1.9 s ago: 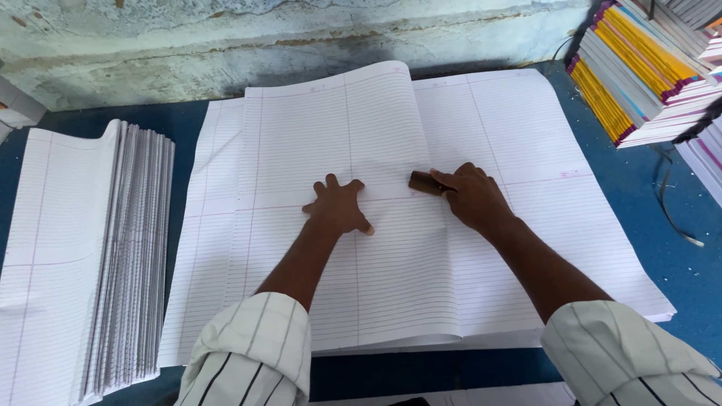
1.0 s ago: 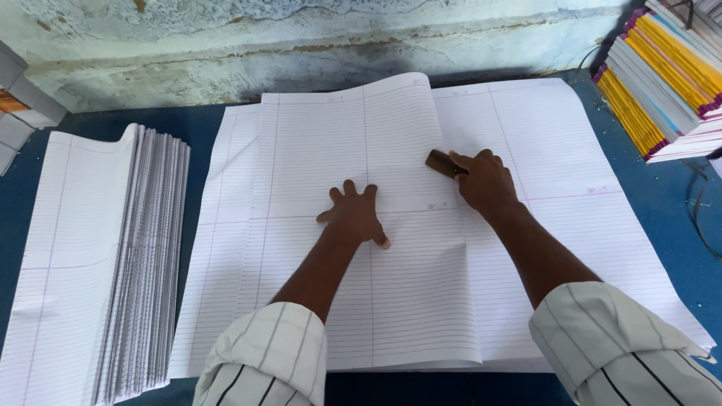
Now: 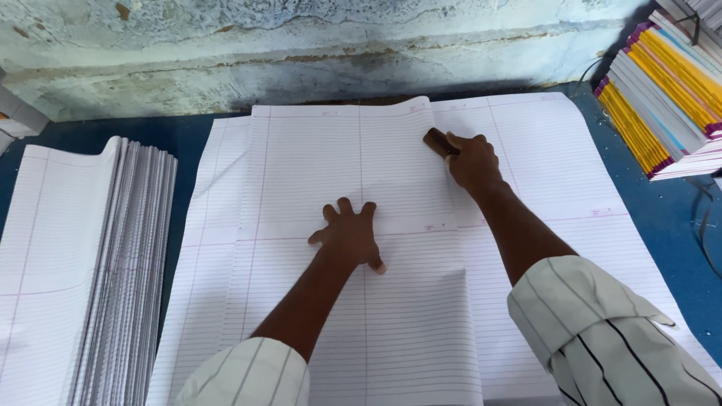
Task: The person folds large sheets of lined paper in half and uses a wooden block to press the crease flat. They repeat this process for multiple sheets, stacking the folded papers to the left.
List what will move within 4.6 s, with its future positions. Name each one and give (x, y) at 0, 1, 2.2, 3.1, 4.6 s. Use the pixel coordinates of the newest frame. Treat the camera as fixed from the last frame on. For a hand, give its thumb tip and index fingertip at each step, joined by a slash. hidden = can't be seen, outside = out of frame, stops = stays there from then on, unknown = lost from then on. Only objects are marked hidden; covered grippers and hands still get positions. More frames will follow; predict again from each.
dark wooden block: (447, 149) (438, 123) (446, 136) (456, 182) (472, 262)
right hand: (448, 158)/(450, 134) (437, 132)/(442, 110) (444, 146)/(447, 124) (459, 188)/(452, 166) (479, 273)/(468, 244)

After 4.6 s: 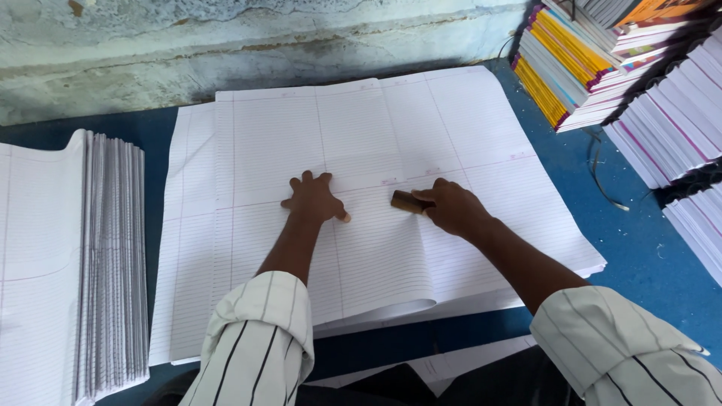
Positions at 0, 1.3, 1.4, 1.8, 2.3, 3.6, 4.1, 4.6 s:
dark wooden block: (420, 205) (436, 249) (438, 252) (440, 266) (446, 284) (479, 206) (497, 200) (497, 200)
right hand: (425, 213)/(415, 192) (443, 255)/(423, 239) (443, 257)/(423, 241) (448, 269)/(424, 256) (455, 286)/(428, 277) (476, 203)/(476, 190) (498, 198)/(506, 186) (450, 190)/(454, 176)

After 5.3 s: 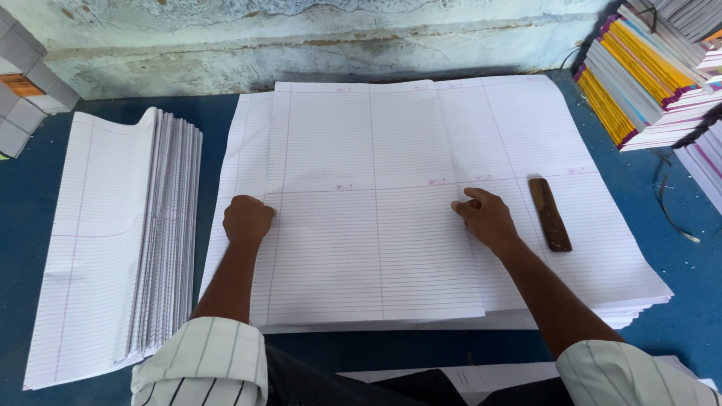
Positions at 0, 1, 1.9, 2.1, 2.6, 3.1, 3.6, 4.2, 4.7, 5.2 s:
large folded lined paper sheets: (363, 189) (418, 189) (397, 189) (394, 187) (383, 187) (376, 187) (371, 185) stops
left hand: (275, 212)/(262, 211) (327, 215)/(322, 210) (325, 213)/(323, 203) (326, 212)/(323, 203) (327, 212)/(322, 206) (328, 213)/(322, 205) (342, 214)/(322, 205) (340, 217)/(322, 207) (334, 217)/(322, 205) (330, 216)/(322, 203)
right hand: (452, 206)/(468, 193) (493, 178)/(495, 174) (437, 205)/(441, 179) (426, 212)/(452, 178) (407, 219)/(427, 182) (378, 229)/(401, 188) (363, 229)/(383, 190) (392, 197)/(414, 169) (384, 200)/(404, 169) (376, 206)/(401, 172)

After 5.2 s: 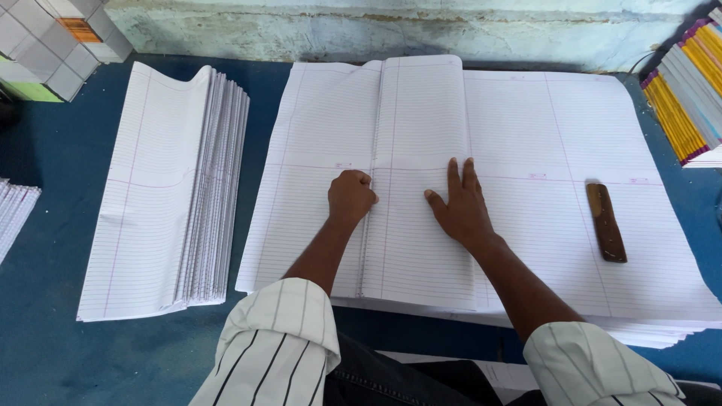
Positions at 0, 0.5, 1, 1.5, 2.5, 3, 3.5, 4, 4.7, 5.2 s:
dark wooden block: (606, 222) (606, 222) (606, 222) (606, 222) (606, 222) (606, 222) (606, 222) (608, 223) (561, 197) (469, 175)
left hand: (376, 198)/(369, 184) (371, 195)/(369, 182) (371, 185)/(370, 186) (373, 184)/(370, 188) (373, 184)/(384, 164) (382, 186)/(384, 172) (384, 188)/(384, 163) (384, 189)/(385, 162) (402, 206)/(385, 160) (399, 208)/(385, 160)
right hand: (428, 193)/(457, 161) (424, 194)/(455, 161) (421, 196)/(453, 162) (421, 197)/(451, 163) (420, 198)/(448, 165) (442, 183)/(450, 161) (537, 180)/(563, 157) (585, 194)/(618, 210) (555, 202)/(566, 198) (479, 184)/(464, 155)

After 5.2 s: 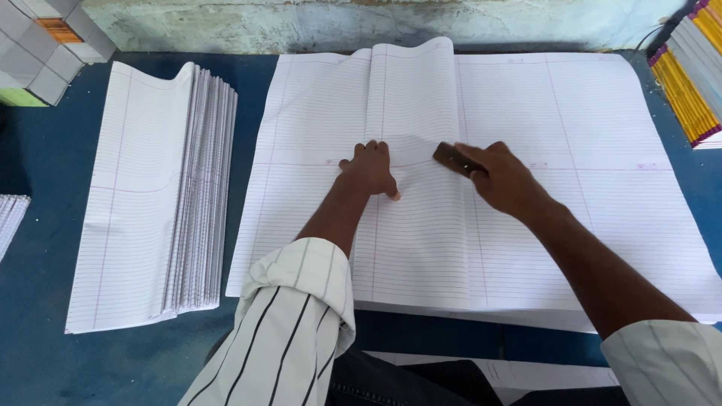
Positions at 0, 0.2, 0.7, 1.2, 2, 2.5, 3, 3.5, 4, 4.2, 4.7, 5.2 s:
dark wooden block: (465, 165) (456, 178) (462, 187) (466, 175) (464, 144) (461, 122) (456, 106) (453, 88) (451, 70) (452, 63) (450, 50) (453, 54)
right hand: (476, 173)/(461, 144) (458, 188)/(443, 161) (459, 197)/(451, 174) (464, 188)/(457, 164) (463, 160)/(459, 137) (460, 141)/(459, 119) (458, 127)/(459, 104) (455, 110)/(457, 90) (453, 93)/(457, 74) (454, 87)/(458, 68) (454, 75)/(459, 54) (456, 79)/(460, 58)

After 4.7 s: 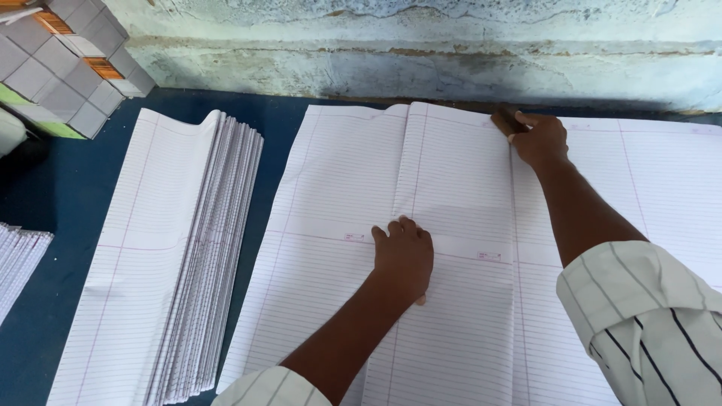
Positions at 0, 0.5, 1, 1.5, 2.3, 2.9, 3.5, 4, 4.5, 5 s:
dark wooden block: (513, 127) (515, 131) (518, 163) (522, 202) (524, 244) (527, 274) (532, 301) (533, 330) (531, 367) (532, 400)
left hand: (417, 304)/(415, 230) (420, 303)/(416, 228) (419, 303)/(415, 228) (420, 301)/(416, 228) (422, 299)/(418, 230) (419, 285)/(413, 264) (427, 292)/(416, 250) stops
right hand: (509, 139)/(517, 115) (511, 143)/(519, 118) (514, 176)/(518, 150) (519, 216)/(519, 187) (519, 260)/(519, 229) (523, 290)/(522, 257) (527, 319)/(526, 283) (529, 350)/(524, 312) (536, 383)/(513, 346) outside/(514, 380)

